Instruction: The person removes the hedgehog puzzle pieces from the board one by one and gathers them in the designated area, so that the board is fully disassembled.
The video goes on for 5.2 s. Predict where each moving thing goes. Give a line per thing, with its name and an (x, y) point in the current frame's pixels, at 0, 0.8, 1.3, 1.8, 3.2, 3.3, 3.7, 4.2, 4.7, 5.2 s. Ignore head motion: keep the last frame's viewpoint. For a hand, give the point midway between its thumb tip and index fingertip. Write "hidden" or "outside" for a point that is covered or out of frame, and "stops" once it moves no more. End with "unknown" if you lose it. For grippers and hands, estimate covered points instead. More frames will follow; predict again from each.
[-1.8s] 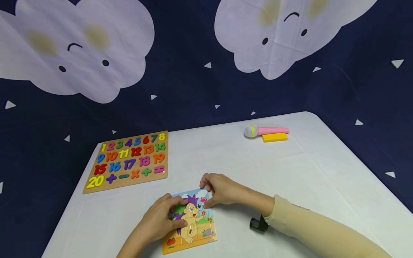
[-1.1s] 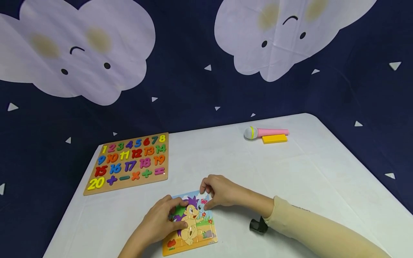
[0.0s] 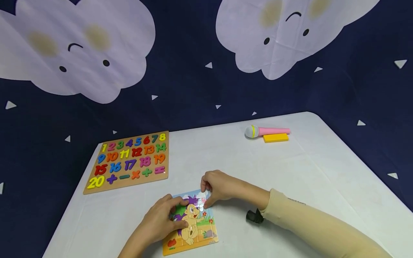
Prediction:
puzzle piece with pink butterfly: (201, 200) (201, 199) (201, 199) (200, 199) (256, 178) (258, 177) (272, 174) (278, 173) stops
left hand: (189, 217) (190, 216) (190, 216) (190, 216) (191, 230) stops
right hand: (205, 202) (202, 202) (200, 200) (201, 201) (259, 178) (262, 177) (275, 174) (281, 173) stops

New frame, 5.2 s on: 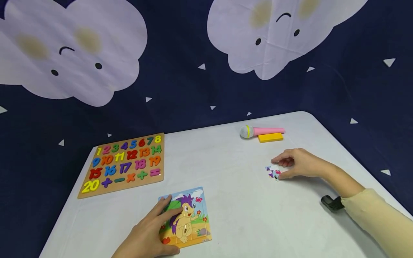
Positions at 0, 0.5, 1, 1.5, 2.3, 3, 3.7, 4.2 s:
left hand: (184, 230) (185, 230) (184, 225) (175, 215) stops
right hand: (276, 171) (240, 178) (203, 194) (191, 202) (188, 203) (186, 203) stops

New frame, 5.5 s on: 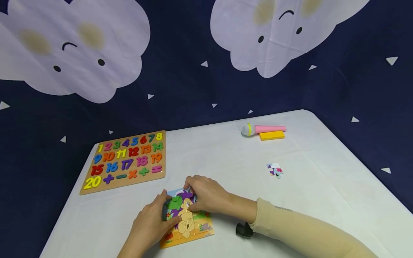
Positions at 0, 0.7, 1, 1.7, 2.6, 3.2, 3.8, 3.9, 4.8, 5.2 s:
puzzle piece with purple hedgehog spikes: (183, 199) (184, 198) (185, 194) (222, 177) (251, 172) stops
left hand: (176, 206) (176, 206) (176, 206) (176, 206) (176, 206) (176, 206) (176, 206) (176, 206) (174, 209) (168, 211)
right hand: (187, 201) (187, 200) (190, 195) (226, 178) (254, 173) (253, 175) (253, 175) (253, 175) (239, 172) (214, 182)

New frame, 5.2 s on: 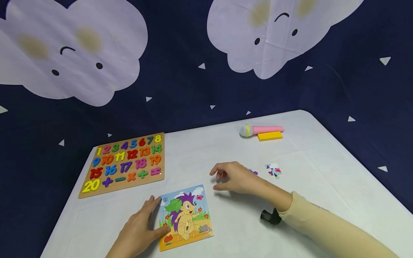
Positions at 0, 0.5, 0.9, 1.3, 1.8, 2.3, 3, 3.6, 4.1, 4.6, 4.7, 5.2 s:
puzzle piece with blue sky and green leaf: (169, 202) (169, 202) (169, 202) (169, 202) (169, 202) (169, 202) (169, 203) (168, 203) (169, 202) (182, 195) (185, 193) (204, 183)
right hand: (213, 183) (187, 201) (176, 205) (173, 206) (173, 205) (172, 206) (172, 208) (171, 206) (174, 204) (185, 196) (188, 195) (206, 184)

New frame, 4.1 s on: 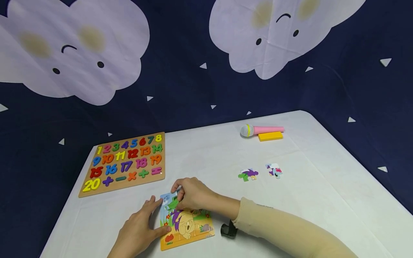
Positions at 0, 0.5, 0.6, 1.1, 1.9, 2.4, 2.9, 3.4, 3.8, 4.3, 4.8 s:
puzzle piece with blue sky and green leaf: (170, 201) (183, 194) (186, 192) (205, 183) (222, 180) stops
right hand: (175, 204) (186, 196) (189, 195) (207, 184) (225, 181) (225, 182) (225, 183) (225, 183) (218, 187) (199, 207) (195, 210)

